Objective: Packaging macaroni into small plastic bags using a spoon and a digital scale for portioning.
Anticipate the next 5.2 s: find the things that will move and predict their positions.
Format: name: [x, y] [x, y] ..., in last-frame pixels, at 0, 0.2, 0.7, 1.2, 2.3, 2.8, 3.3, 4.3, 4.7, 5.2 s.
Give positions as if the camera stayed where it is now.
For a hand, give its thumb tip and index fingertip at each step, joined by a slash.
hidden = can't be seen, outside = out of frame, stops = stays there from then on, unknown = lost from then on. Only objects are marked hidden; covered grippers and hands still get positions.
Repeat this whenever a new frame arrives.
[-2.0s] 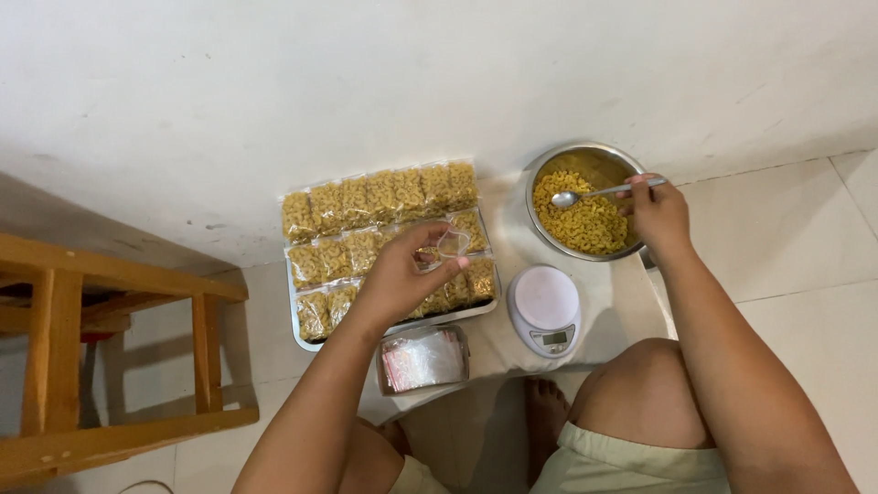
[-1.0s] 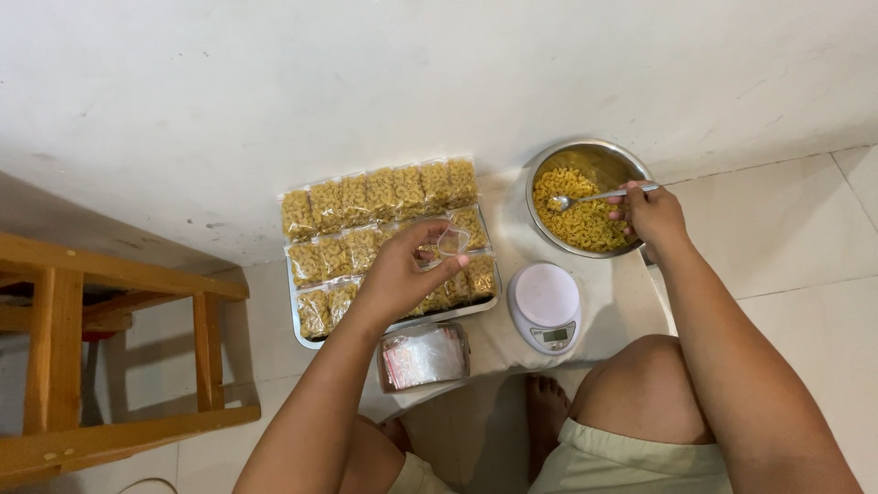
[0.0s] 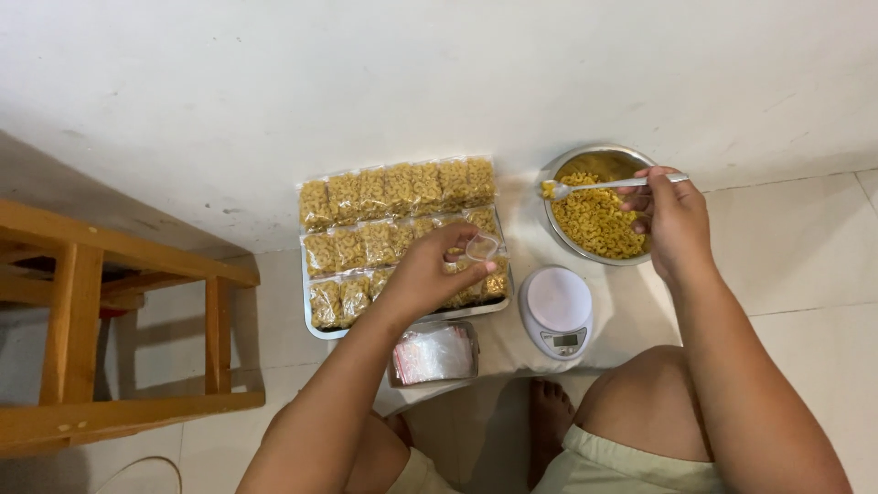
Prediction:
long metal spoon: [613, 184] [586, 197] [611, 179] [611, 202] [624, 186] [578, 202] [606, 176] [613, 203] stops
right hand: [658, 172]/[640, 177] [633, 180]/[613, 186] [655, 171]/[635, 174] [632, 193]/[624, 198] [664, 176]/[645, 181] [624, 184]/[606, 191] [655, 170]/[635, 174] [642, 197]/[630, 197] stops

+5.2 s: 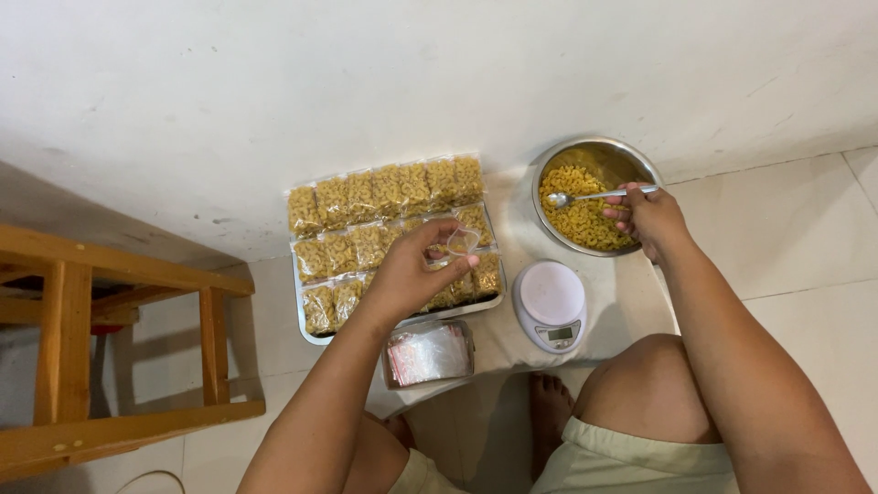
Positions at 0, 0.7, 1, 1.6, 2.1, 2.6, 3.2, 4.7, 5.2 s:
long metal spoon: [602, 195] [598, 194] [597, 194] [609, 172] [551, 211] [602, 182] [599, 193] [575, 190] [611, 182]
right hand: [634, 185]/[621, 189] [629, 183]/[616, 187] [627, 183]/[614, 187] [648, 163]/[632, 165] [592, 198]/[575, 203] [635, 169]/[619, 174] [628, 184]/[613, 187] [623, 182]/[601, 187] [641, 172]/[628, 175]

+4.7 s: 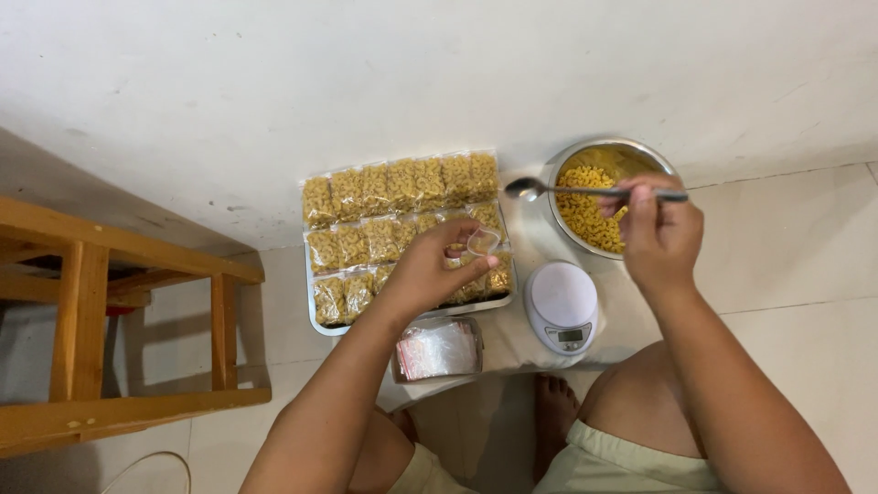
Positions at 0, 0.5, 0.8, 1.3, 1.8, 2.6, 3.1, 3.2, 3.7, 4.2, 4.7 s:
long metal spoon: [595, 192] [629, 185] [616, 192] [616, 199] [615, 196] [633, 179] [580, 200] [567, 210] [623, 176] [610, 197] [611, 198]
small clear zip bag of macaroni: [476, 247] [474, 247] [472, 245] [468, 249] [470, 258] [476, 255] [477, 251] [478, 248] [459, 241] stops
right hand: [646, 185]/[622, 190] [661, 176]/[647, 178] [641, 185]/[625, 189] [646, 193]/[631, 194] [644, 186]/[629, 191] [673, 172]/[656, 174] [628, 182]/[610, 187] [611, 199]/[593, 203] [662, 167]/[642, 171] [642, 190]/[626, 191] [644, 191]/[630, 192]

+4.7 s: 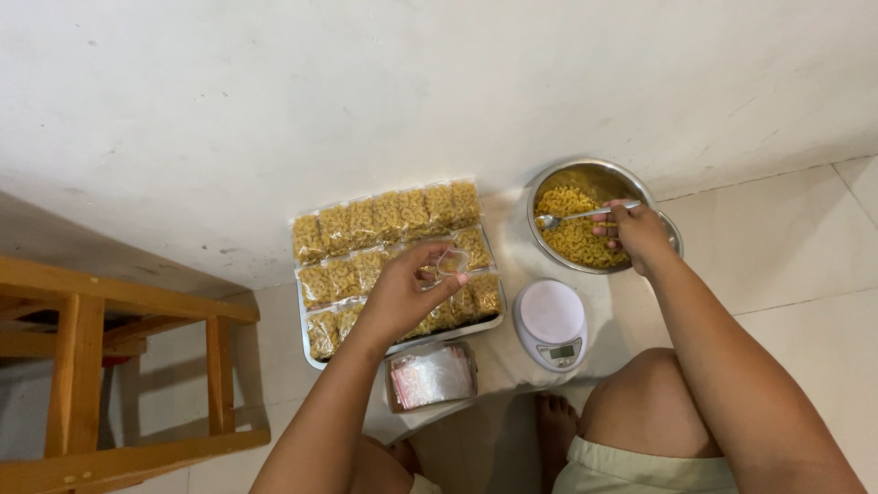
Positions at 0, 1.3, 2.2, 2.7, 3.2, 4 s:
long metal spoon: [587, 214] [554, 219] [588, 214] [589, 216] [602, 201] [562, 210]
right hand: [616, 205]/[605, 207] [595, 205]/[577, 210] [615, 205]/[601, 207] [617, 206]/[604, 209] [637, 189]/[623, 194] [602, 199]/[583, 203]

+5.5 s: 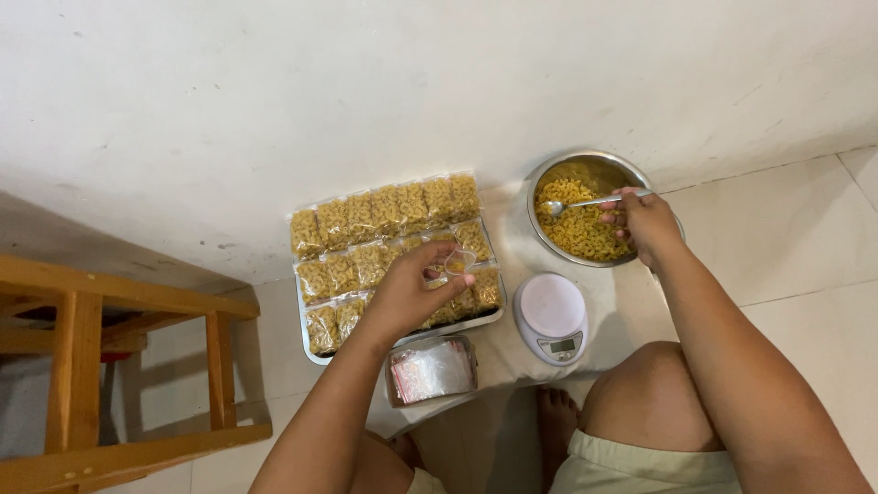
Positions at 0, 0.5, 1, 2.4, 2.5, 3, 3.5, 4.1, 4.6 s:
long metal spoon: [597, 200] [592, 188] [547, 222] [582, 227] stops
small clear zip bag of macaroni: [451, 268] [458, 270] [458, 268] [491, 282] [501, 288] [506, 269] [501, 266] [501, 272] [504, 272]
left hand: [468, 278]/[457, 247] [473, 284]/[461, 249] [469, 281]/[460, 248] [470, 279]/[486, 233] [481, 279]/[489, 230] [512, 306]/[507, 266] [507, 302]/[503, 265] [507, 305]/[504, 269] [506, 305]/[502, 281]
right hand: [628, 192]/[613, 194] [634, 174]/[618, 175] [582, 209]/[565, 215] [512, 284]/[510, 255] [501, 283]/[495, 273] [505, 279]/[505, 248] [505, 281]/[508, 242] [511, 274]/[507, 241] [509, 272]/[505, 235]

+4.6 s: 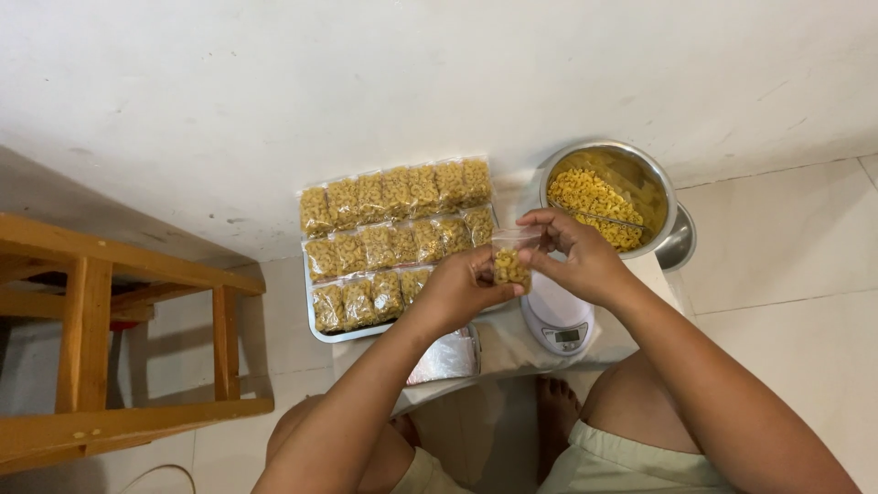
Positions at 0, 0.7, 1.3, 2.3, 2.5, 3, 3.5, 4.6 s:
small clear zip bag of macaroni: [514, 261] [516, 268] [514, 279] [553, 294] [553, 294] [553, 294] [545, 297] [500, 274]
left hand: [515, 293]/[512, 269] [523, 274]/[513, 262] [521, 277]/[524, 271] [470, 289]/[469, 264] [469, 289]/[468, 265] [466, 292]/[467, 266] [477, 293]/[481, 264] [499, 263]/[500, 254]
right hand: [519, 260]/[518, 223] [522, 259]/[520, 219] [525, 264]/[517, 230] [558, 253]/[546, 241] [557, 253]/[545, 242] [563, 270]/[544, 261] [545, 270]/[542, 267] [516, 255]/[515, 247]

